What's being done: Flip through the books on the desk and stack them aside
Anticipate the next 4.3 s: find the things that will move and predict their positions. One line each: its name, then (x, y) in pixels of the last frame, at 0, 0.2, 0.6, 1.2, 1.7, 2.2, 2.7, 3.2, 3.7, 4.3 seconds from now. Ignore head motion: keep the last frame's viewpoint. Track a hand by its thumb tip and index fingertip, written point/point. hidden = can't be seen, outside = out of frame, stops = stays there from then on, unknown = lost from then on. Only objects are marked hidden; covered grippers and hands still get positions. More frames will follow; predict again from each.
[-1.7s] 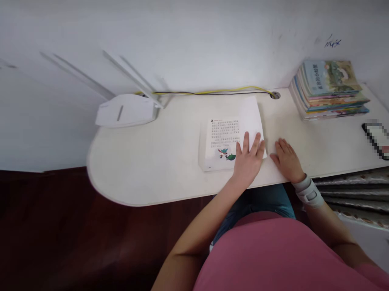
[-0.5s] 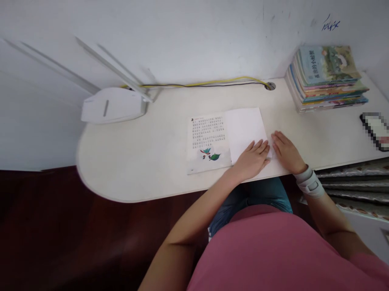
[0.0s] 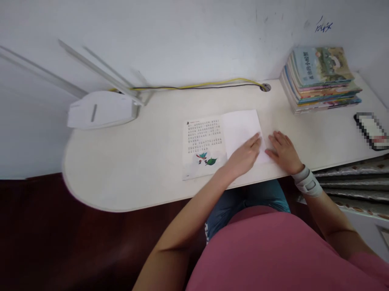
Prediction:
yellow picture book: (224, 144) (224, 144) (225, 145) (227, 145) (227, 144) (227, 143) (227, 143) (227, 143) (229, 142) (232, 142)
left hand: (258, 152)/(260, 139) (259, 151)/(253, 130) (261, 155)/(255, 134) (255, 125)/(257, 119) (252, 121)/(257, 113) (260, 142)/(253, 123) (263, 130)/(257, 115) (258, 139)/(251, 119) unknown

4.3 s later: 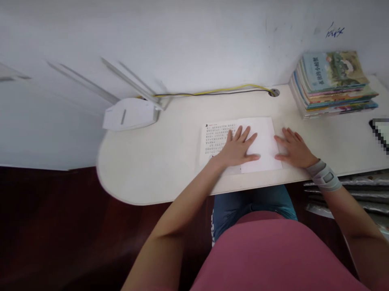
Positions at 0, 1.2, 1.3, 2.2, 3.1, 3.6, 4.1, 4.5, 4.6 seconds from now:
yellow picture book: (239, 145) (245, 145) (244, 144) (242, 146) (248, 146) (249, 145) stops
left hand: (261, 158)/(257, 135) (234, 143)/(225, 127) (224, 145)/(215, 130) (218, 147)/(207, 136) (218, 149)/(215, 139) (219, 150)/(215, 140) (217, 148)/(214, 139) (212, 152)/(209, 141) (210, 153)/(205, 141)
right hand: (274, 157)/(274, 137) (275, 157)/(274, 137) (273, 154)/(270, 138) (241, 166)/(247, 147) (246, 165)/(252, 145) (248, 164)/(252, 146) (251, 163)/(254, 146) (246, 170)/(249, 154) (246, 171)/(249, 154)

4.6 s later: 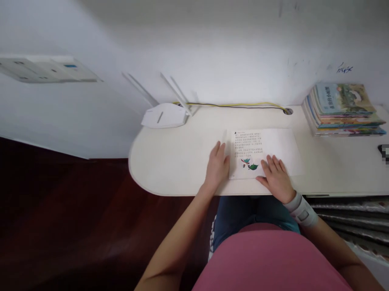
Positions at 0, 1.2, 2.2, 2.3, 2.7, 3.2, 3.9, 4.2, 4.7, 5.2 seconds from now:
yellow picture book: (264, 152) (277, 156) (284, 155) (284, 153) (276, 157) stops
clear plastic book cover: (227, 142) (234, 158) stops
left hand: (227, 156)/(224, 145) (214, 159)/(209, 150) (272, 168)/(261, 152) (273, 169)/(264, 153) (245, 159)/(240, 144) (243, 158)/(238, 145) (256, 168)/(247, 151) (252, 155)/(244, 142) (249, 147)/(242, 135) (249, 148)/(242, 134)
right hand: (257, 177)/(261, 162) (291, 158)/(294, 146) (311, 148)/(304, 138) (301, 148)/(297, 135) (253, 152)/(246, 140) (254, 154)/(247, 145) (255, 141)/(254, 126) (258, 142)/(258, 129) (255, 144)/(256, 138) (256, 145)/(256, 140)

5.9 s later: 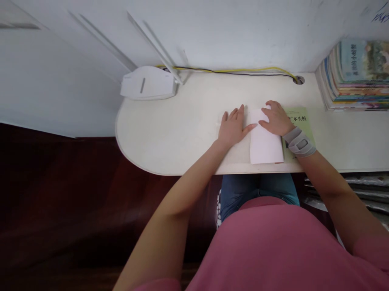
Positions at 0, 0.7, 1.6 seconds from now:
left hand: (256, 124)/(245, 106) (255, 128)/(249, 113) (250, 121)/(244, 109)
right hand: (260, 121)/(260, 114) (258, 117)/(259, 111) (261, 138)/(263, 114)

